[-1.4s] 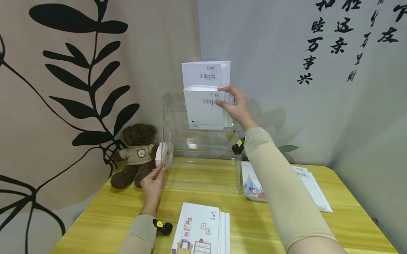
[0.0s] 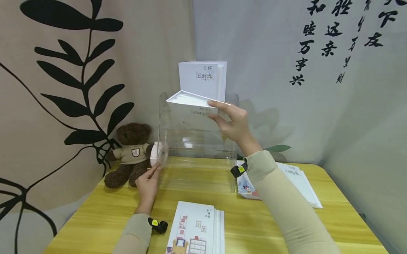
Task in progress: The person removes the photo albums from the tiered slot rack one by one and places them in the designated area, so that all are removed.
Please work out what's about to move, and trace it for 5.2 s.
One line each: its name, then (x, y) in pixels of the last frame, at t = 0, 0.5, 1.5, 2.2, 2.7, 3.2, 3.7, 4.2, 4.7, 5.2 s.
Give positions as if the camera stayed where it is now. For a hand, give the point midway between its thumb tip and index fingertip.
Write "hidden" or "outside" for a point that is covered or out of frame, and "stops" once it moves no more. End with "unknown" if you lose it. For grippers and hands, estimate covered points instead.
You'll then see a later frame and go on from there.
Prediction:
white photo album with Chinese title: (197, 107) (219, 135) (243, 216) (247, 232) stops
right hand: (205, 110) (232, 129) (256, 192) (255, 209) (253, 213) (251, 214) (250, 200) (246, 150) (231, 90) (215, 68)

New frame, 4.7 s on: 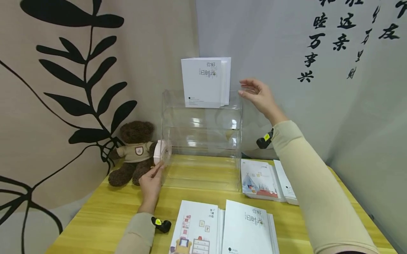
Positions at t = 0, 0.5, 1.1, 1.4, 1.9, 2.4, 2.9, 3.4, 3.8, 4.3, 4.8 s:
white photo album with Chinese title: (206, 83) (207, 84) (205, 85) (204, 84) (197, 86) (203, 83) (244, 109) (278, 159) (292, 192) (317, 230) (318, 238)
left hand: (159, 163) (159, 165) (158, 165) (159, 165) (158, 174) stops
right hand: (236, 88) (219, 65) (209, 69) (207, 72) (200, 80) (214, 73) (264, 97) (301, 145) (311, 172) (327, 203) (324, 214)

